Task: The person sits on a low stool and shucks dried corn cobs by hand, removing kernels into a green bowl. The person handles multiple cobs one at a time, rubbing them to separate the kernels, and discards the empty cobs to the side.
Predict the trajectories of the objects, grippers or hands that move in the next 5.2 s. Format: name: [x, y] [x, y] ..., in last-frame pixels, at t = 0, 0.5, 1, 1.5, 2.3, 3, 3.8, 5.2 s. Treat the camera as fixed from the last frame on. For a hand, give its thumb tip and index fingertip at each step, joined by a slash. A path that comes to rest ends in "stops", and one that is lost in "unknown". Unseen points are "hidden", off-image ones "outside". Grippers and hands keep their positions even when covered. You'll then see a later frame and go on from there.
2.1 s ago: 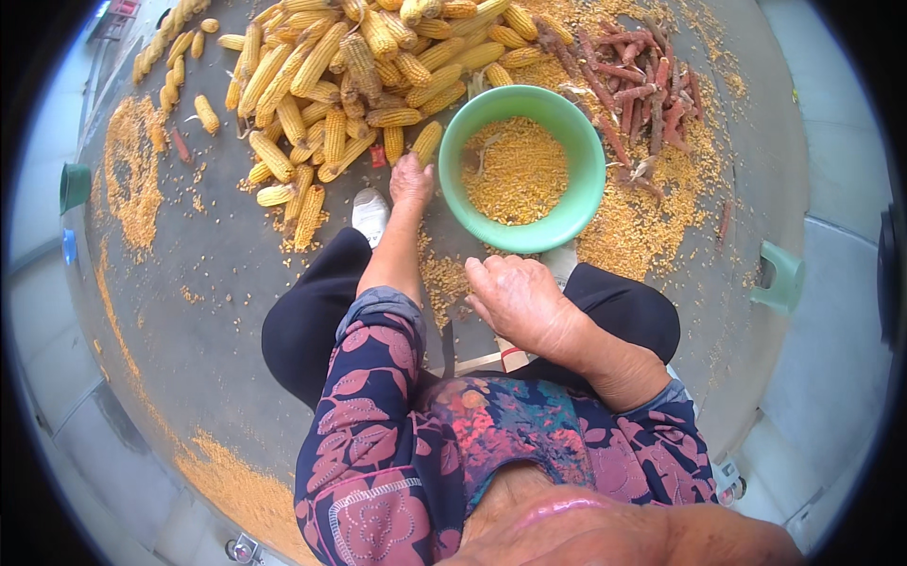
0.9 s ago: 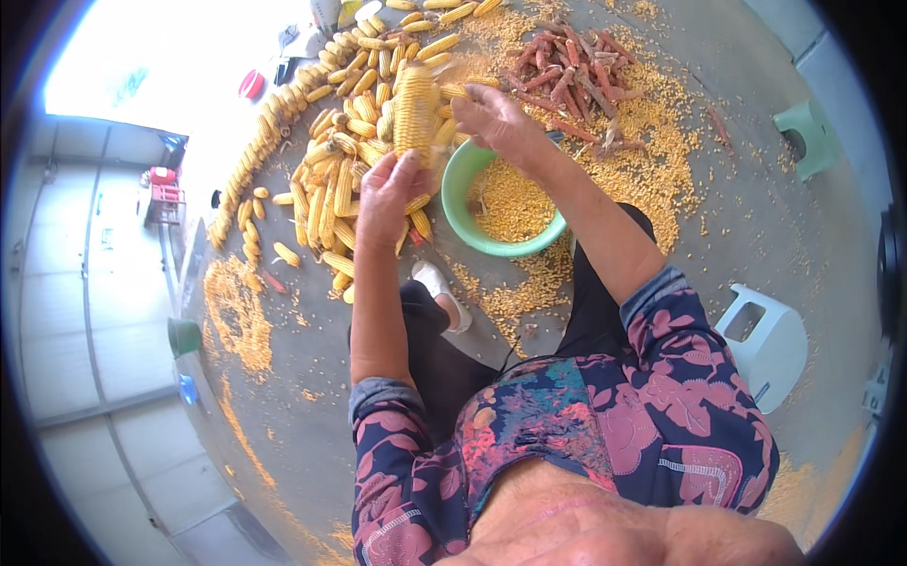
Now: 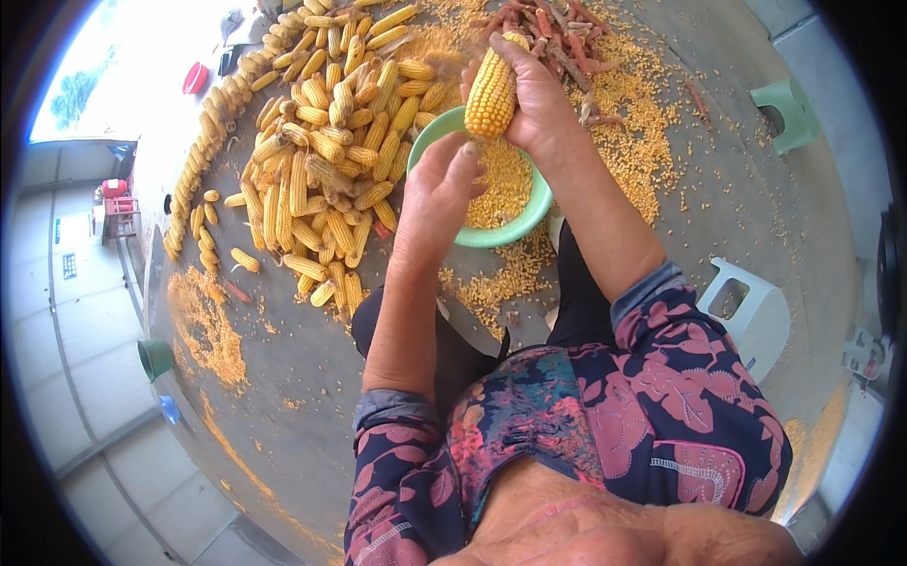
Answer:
yellow dried corn cob: [495, 88] [487, 100] [471, 106] [479, 92] stops
left hand: [467, 149]/[463, 138] [471, 150]/[493, 146] [479, 164]/[490, 148] [476, 150]/[491, 137] [472, 157]/[491, 145] [477, 154]/[496, 141] [483, 167]/[492, 146] [473, 151]/[490, 146]
right hand: [495, 37]/[483, 53] [486, 48]/[473, 70] [472, 52]/[462, 70] [487, 36]/[457, 52] [470, 45]/[457, 64] [478, 40]/[461, 66] [452, 54]/[449, 66] [460, 48]/[452, 63]

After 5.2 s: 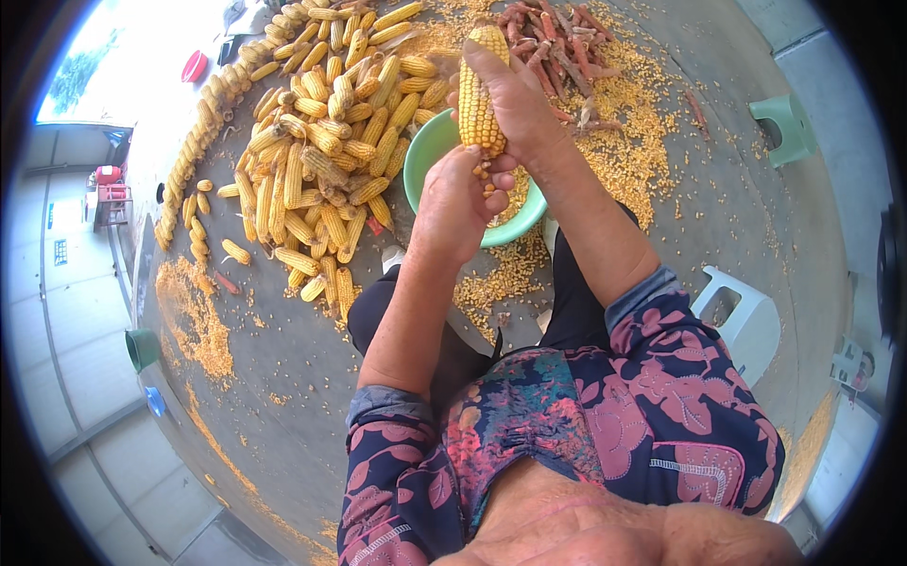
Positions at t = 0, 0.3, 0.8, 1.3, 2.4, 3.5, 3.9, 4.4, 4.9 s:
yellow dried corn cob: [482, 93] [465, 100] [482, 95] [479, 96] [476, 98] [497, 88] [495, 87] [506, 85] [503, 85]
left hand: [477, 149]/[494, 145] [483, 168]/[495, 152] [486, 142]/[502, 156] [482, 154]/[497, 151] [498, 145]/[501, 155] [486, 126]/[508, 136] [493, 119]/[513, 126] [506, 122]/[520, 123] [500, 113]/[522, 122]
right hand: [471, 45]/[460, 59] [459, 58]/[456, 69] [501, 36]/[464, 64] [472, 42]/[452, 68] [475, 48]/[456, 73] [509, 40]/[478, 62] [508, 35]/[476, 60] stops

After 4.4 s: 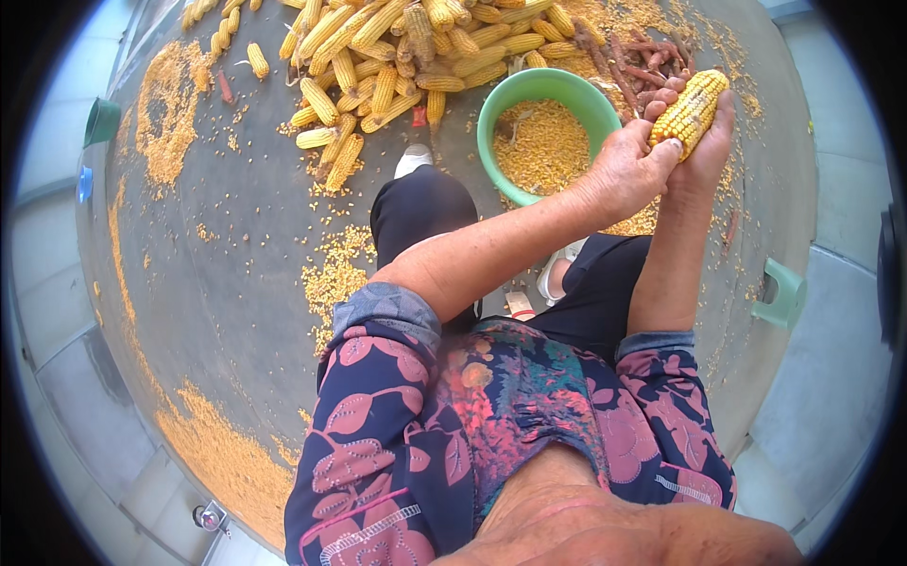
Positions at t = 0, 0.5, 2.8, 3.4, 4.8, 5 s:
yellow dried corn cob: [689, 116] [685, 112] [665, 93] [669, 98] [679, 95] [659, 94]
left hand: [680, 143]/[672, 148] [678, 132]/[674, 148] [657, 125]/[655, 136] [646, 112]/[655, 130] [658, 128]/[637, 99] [646, 116]/[637, 108]
right hand: [726, 94]/[683, 75] [722, 89]/[680, 75] [704, 84]/[662, 62] [715, 84]/[664, 60] [715, 86]/[690, 66] [699, 82]/[670, 65]

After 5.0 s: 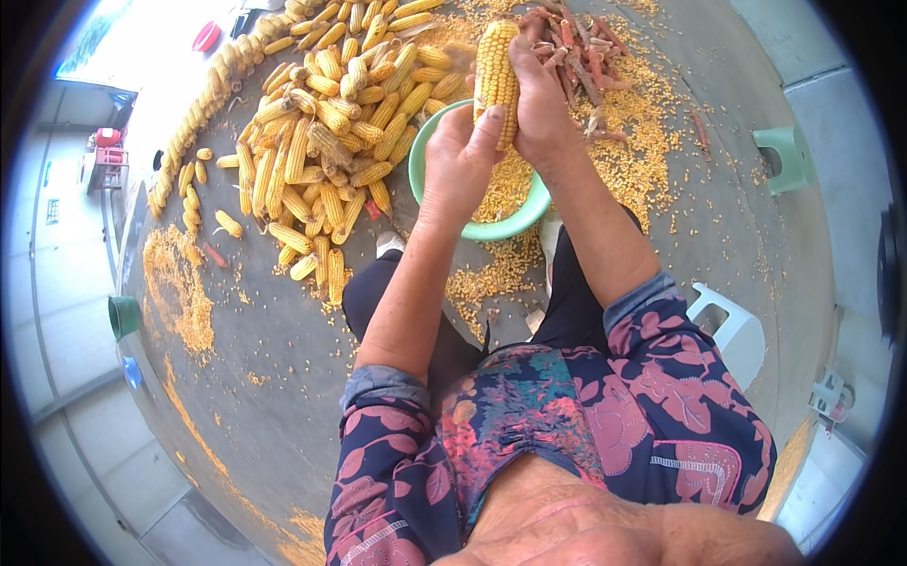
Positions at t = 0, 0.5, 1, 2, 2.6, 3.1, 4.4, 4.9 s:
yellow dried corn cob: [496, 83] [494, 86] [497, 88] [480, 85] [481, 91] [478, 93] [464, 90] [466, 90]
left hand: [494, 114]/[493, 108] [494, 113]/[502, 116] [479, 106]/[504, 133] [490, 112]/[501, 135] [448, 111]/[493, 124] [452, 113]/[493, 117] [446, 115]/[479, 110] [460, 111]/[488, 116]
right hand: [517, 43]/[486, 51] [515, 39]/[477, 53] [519, 39]/[483, 54] [498, 47]/[476, 68] [486, 42]/[470, 54] [484, 43]/[465, 59] [473, 44]/[449, 52] [474, 44]/[453, 49]

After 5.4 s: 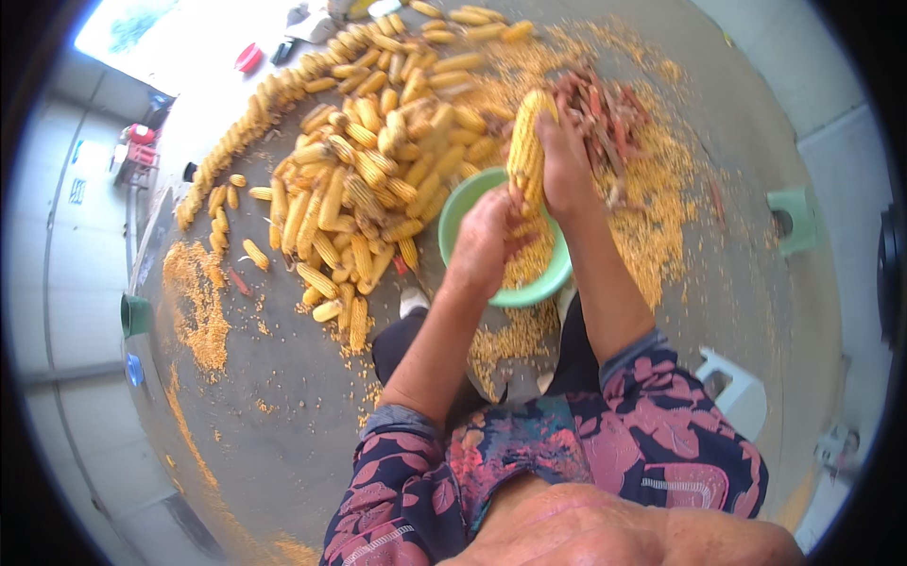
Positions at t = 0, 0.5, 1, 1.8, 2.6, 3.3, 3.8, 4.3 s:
yellow dried corn cob: [529, 151] [531, 161] [520, 165] [533, 166] [527, 172] stops
left hand: [503, 193]/[520, 186] [518, 203]/[531, 194] [534, 200]/[519, 201] [520, 189]/[537, 210] [505, 191]/[527, 206] [490, 185]/[520, 209] [500, 186]/[522, 207] [490, 191]/[522, 205]
right hand: [544, 117]/[524, 115] [547, 114]/[515, 121] [534, 120]/[505, 128] [545, 112]/[523, 126] [536, 116]/[522, 127] [519, 126]/[511, 128] [526, 122]/[513, 122] [535, 118]/[521, 123]

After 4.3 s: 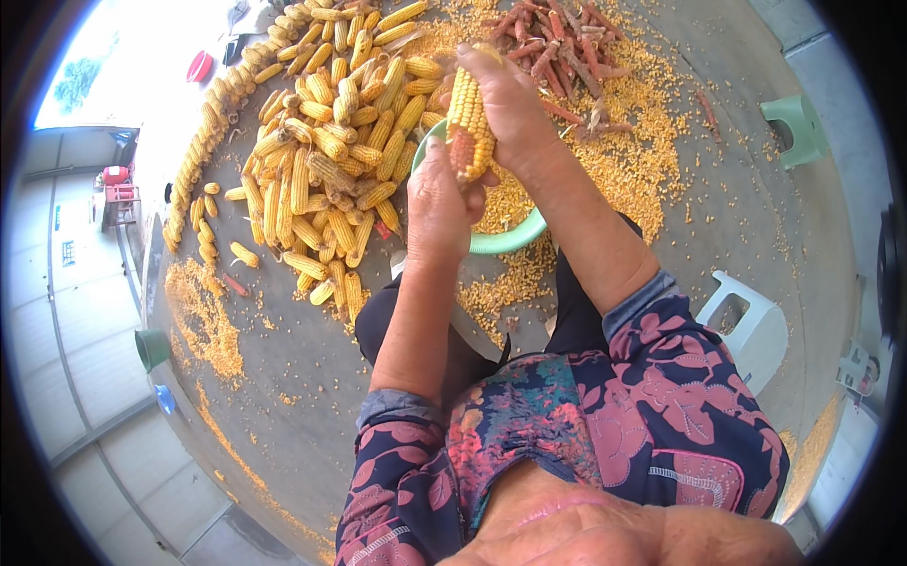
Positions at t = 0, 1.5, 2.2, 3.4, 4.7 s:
yellow dried corn cob: [471, 113] [468, 110] [431, 108] [444, 100] [449, 104]
left hand: [435, 140]/[476, 148] [460, 137]/[480, 153] [475, 159]/[483, 164] [461, 144]/[434, 143] [477, 153]/[454, 146]
right hand: [466, 49]/[455, 58] [469, 45]/[447, 66] [421, 120]/[409, 123] [419, 124]/[414, 116] [424, 139]/[423, 123]

